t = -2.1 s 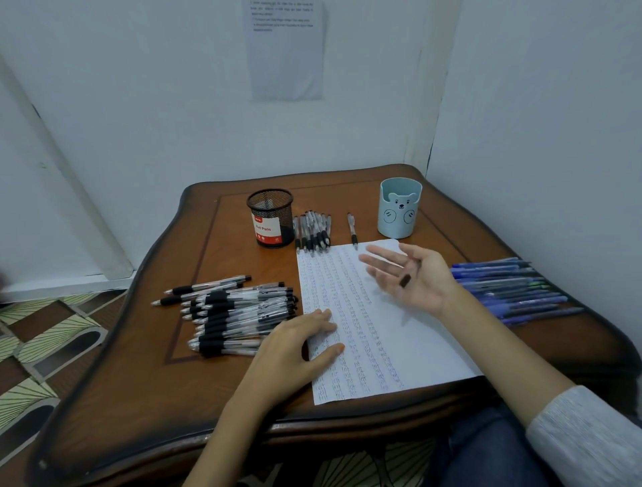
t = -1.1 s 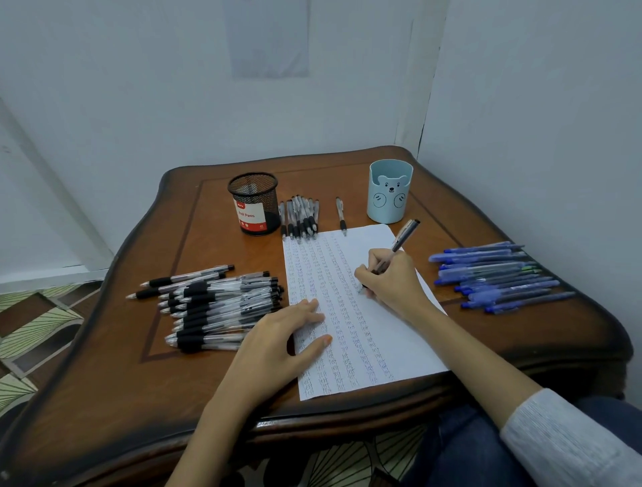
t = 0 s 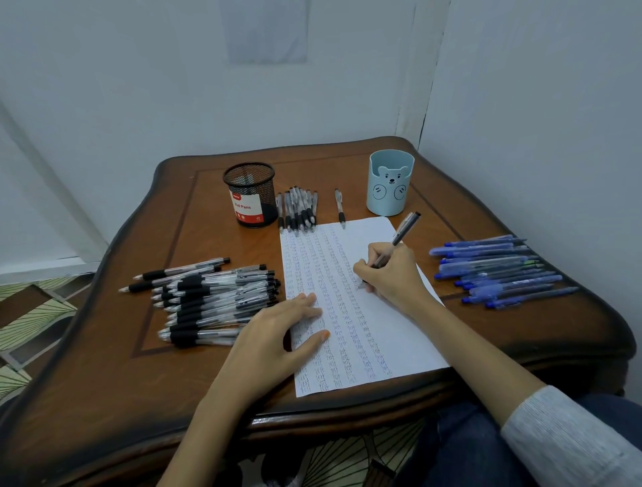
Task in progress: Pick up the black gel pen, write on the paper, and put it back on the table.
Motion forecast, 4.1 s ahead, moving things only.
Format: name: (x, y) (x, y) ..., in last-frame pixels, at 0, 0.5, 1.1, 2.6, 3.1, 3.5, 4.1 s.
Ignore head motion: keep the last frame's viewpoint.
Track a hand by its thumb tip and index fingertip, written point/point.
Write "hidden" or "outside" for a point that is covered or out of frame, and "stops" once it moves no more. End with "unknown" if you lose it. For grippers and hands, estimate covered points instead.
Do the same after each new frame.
black gel pen with clear barrel: (391, 247) (392, 247) (394, 257) (330, 206) (315, 209) (322, 211) (322, 211)
black gel pen with clear barrel: hidden hidden hidden (221, 262) (221, 262) (222, 263) (270, 210)
right hand: (360, 265)/(374, 273) (361, 263)/(371, 271) (387, 226)/(371, 233) (322, 199)/(324, 200) (307, 201)/(301, 199) (256, 256)/(252, 249) (302, 169)/(295, 178)

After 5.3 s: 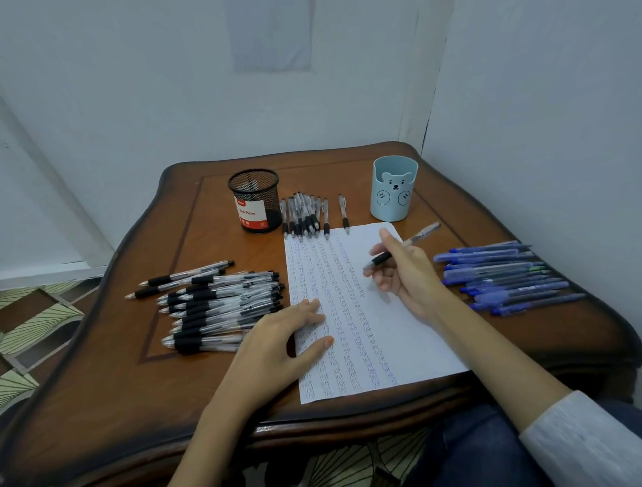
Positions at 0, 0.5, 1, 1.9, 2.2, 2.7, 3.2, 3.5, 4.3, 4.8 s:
black gel pen with clear barrel: (402, 246) (399, 255) (403, 256) (399, 258) (401, 257) (401, 258) (413, 253) (389, 262) (379, 268) (354, 236)
right hand: (379, 230)/(374, 254) (362, 243)/(362, 270) (369, 266)/(380, 281) (368, 273)/(378, 283) (371, 272)/(382, 282) (371, 273)/(381, 281) (373, 259)/(384, 274) (386, 235)/(369, 249) (367, 252)/(361, 242) (348, 249)/(348, 230)

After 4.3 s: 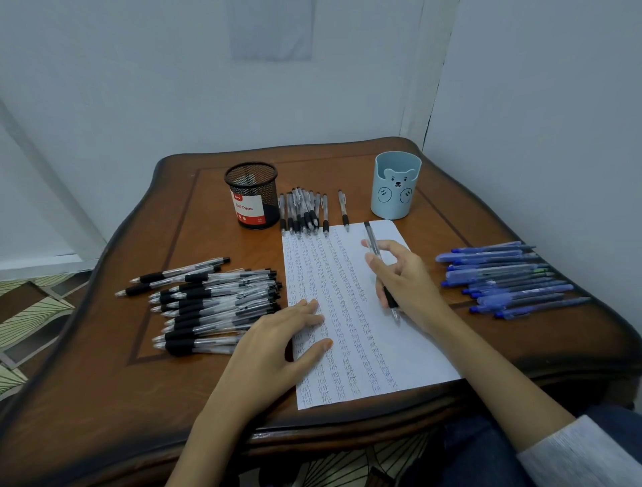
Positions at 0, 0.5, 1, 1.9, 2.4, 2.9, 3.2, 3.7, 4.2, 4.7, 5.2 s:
black gel pen with clear barrel: (381, 270) (358, 236) (324, 206) hidden hidden hidden hidden hidden hidden hidden hidden
black gel pen with clear barrel: (343, 210) (343, 210) (336, 211) (324, 214) (325, 213) hidden hidden hidden hidden hidden hidden
black gel pen with clear barrel: hidden hidden hidden hidden hidden hidden (239, 294) (281, 263) (404, 269) (406, 254) (403, 255)
left hand: (332, 347)/(329, 316) (331, 344)/(328, 315) (331, 342)/(327, 315) (330, 341)/(328, 315) (331, 344)/(329, 314) (252, 306)/(260, 290) (230, 307)/(229, 287) (239, 310)/(234, 278) (299, 332)/(294, 304) (350, 342)/(346, 314) (360, 355)/(358, 318)
right hand: (368, 252)/(362, 241) (348, 248)/(348, 228) (316, 210)/(325, 210) (321, 214)/(323, 210) (338, 212)/(332, 213) (301, 264)/(290, 263) (275, 288)/(265, 282) (317, 230)/(307, 236) (403, 217)/(389, 213) (389, 242)/(372, 252) (364, 255)/(377, 271)

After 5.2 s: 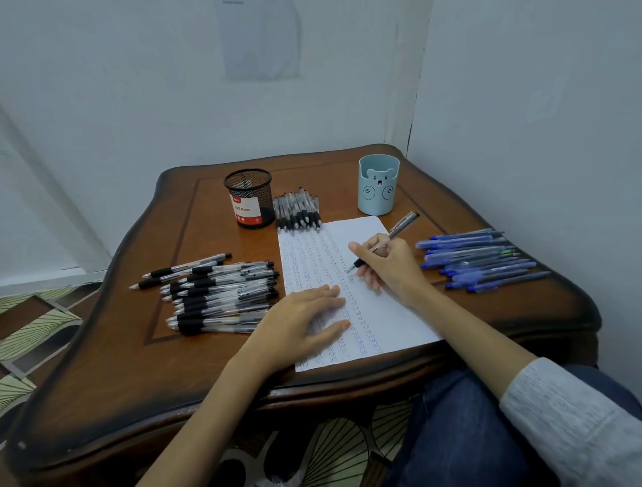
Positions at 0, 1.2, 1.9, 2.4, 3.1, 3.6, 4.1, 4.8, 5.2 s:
black gel pen with clear barrel: (384, 241) (380, 247) (384, 246) (386, 246) (380, 256) (367, 252) (318, 201) (306, 208) hidden
left hand: (348, 325)/(347, 298) (349, 325)/(345, 298) (349, 325)/(345, 298) (349, 324)/(345, 298) (344, 315)/(333, 294) (342, 311)/(328, 292) (335, 306)/(326, 288) stops
right hand: (350, 242)/(362, 257) (355, 261)/(368, 272) (358, 261)/(368, 267) (359, 258)/(368, 267) (368, 231)/(356, 238) (355, 238)/(356, 233) (319, 211)/(320, 211) (298, 205)/(296, 203) (266, 257)/(264, 257)

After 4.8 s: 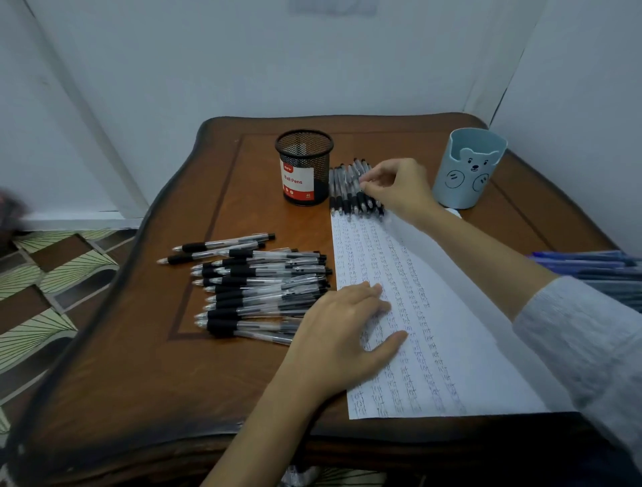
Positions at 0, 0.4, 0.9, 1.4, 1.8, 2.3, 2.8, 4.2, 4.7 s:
black gel pen with clear barrel: (282, 261) (278, 256) (284, 257) (442, 222) (506, 248) (497, 268) (494, 265) stops
right hand: (362, 185)/(360, 182) (318, 249)/(315, 247) (333, 248)/(331, 249) (442, 164)/(432, 159) (489, 180)/(472, 184) (444, 240)/(456, 266) (440, 269)/(456, 291) (438, 276)/(453, 290) (438, 272)/(452, 289)

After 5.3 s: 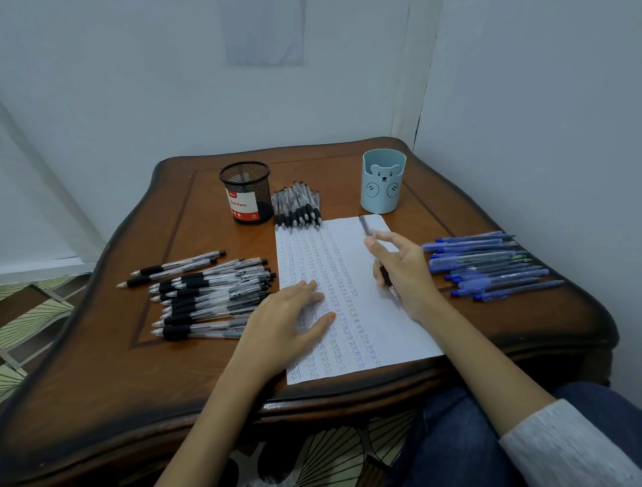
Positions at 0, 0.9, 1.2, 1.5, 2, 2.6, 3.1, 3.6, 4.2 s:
black gel pen with clear barrel: (377, 257) (370, 256) (336, 225) (314, 199) (306, 204) hidden hidden hidden hidden
black gel pen with clear barrel: hidden hidden hidden (228, 264) (228, 264) (224, 265) (261, 242) (389, 242) (398, 275)
left hand: (333, 315)/(325, 293) (334, 313)/(326, 288) (327, 304)/(319, 279) (327, 302)/(320, 278) (328, 302)/(322, 281) (329, 301)/(321, 279) (331, 303)/(323, 280) stops
right hand: (367, 235)/(364, 234) (362, 239)/(352, 243) (334, 225)/(331, 224) (309, 200)/(311, 199) (295, 194)/(300, 191) (265, 261)/(260, 256) (296, 221)/(293, 222) (389, 200)/(382, 201) (378, 235)/(355, 235)

